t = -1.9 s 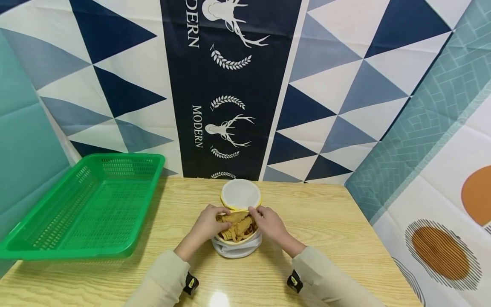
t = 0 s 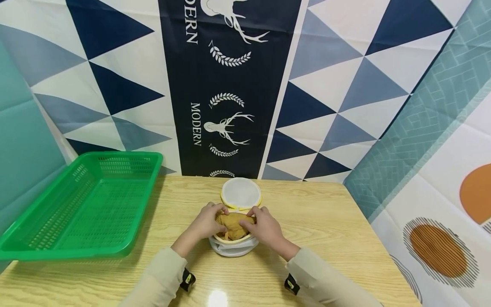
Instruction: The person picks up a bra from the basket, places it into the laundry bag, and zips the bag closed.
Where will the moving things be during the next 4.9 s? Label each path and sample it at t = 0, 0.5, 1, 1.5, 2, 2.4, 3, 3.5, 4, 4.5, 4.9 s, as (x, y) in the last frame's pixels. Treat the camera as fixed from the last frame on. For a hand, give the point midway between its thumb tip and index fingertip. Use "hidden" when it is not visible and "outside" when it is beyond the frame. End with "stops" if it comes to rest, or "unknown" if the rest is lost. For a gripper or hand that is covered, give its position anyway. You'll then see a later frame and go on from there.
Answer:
left hand: (236, 223) (231, 218) (230, 210) (240, 213) (246, 223) (244, 225) (243, 218) (243, 226) (243, 225) (237, 207) (220, 196)
right hand: (252, 220) (251, 221) (251, 222) (251, 221) (260, 215) (264, 209) (262, 202) (266, 202) (262, 204) stops

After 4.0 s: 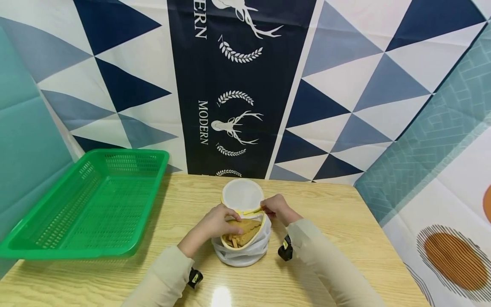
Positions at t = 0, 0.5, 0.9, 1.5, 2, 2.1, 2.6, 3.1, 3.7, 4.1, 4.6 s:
left hand: (250, 228) (244, 209) (227, 196) (225, 197) (229, 195) (229, 194) (229, 191) (228, 190) (228, 190) (227, 192) (226, 197)
right hand: (269, 205) (269, 204) (269, 202) (270, 203) (270, 199) (271, 198) (273, 196) (274, 195) (277, 199) (279, 200) (280, 204)

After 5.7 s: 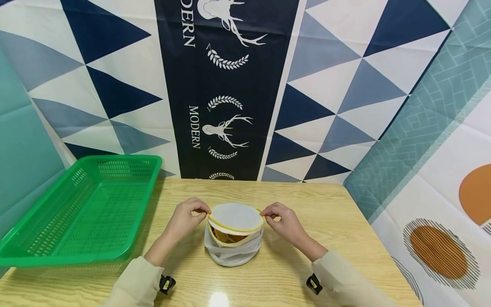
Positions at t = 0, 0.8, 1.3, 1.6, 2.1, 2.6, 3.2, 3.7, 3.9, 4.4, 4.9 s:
white mesh laundry bag with yellow trim: (234, 236) (235, 236) (236, 236) (236, 236) (237, 236) (236, 232) (236, 226) stops
left hand: (216, 214) (220, 207) (218, 204) (221, 206) (226, 208) (225, 204) (225, 198) (226, 193) (230, 192) (242, 191) (241, 188)
right hand: (272, 216) (271, 203) (263, 211) (262, 211) (261, 209) (262, 207) (264, 201) (264, 199) stops

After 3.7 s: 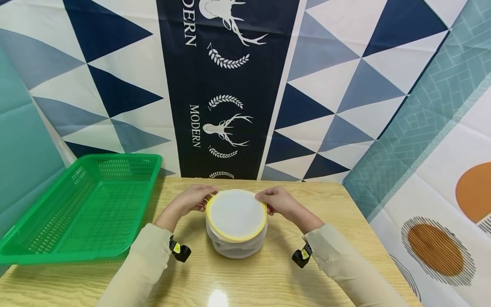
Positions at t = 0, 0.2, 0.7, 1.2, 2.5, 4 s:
left hand: (226, 191) (230, 191) (242, 190) (241, 187) (236, 186) (231, 187)
right hand: (264, 198) (264, 198) (264, 198) (260, 197) (249, 193) (243, 191)

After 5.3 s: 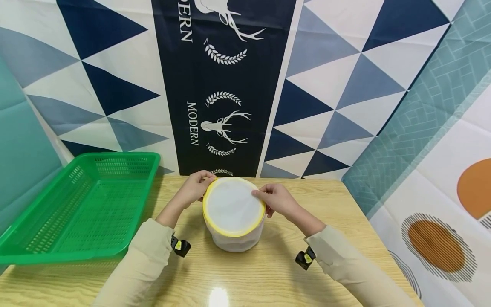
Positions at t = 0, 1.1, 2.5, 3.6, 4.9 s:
white mesh laundry bag with yellow trim: (234, 215) (239, 222) stops
right hand: (261, 195) (261, 187) (247, 185) stops

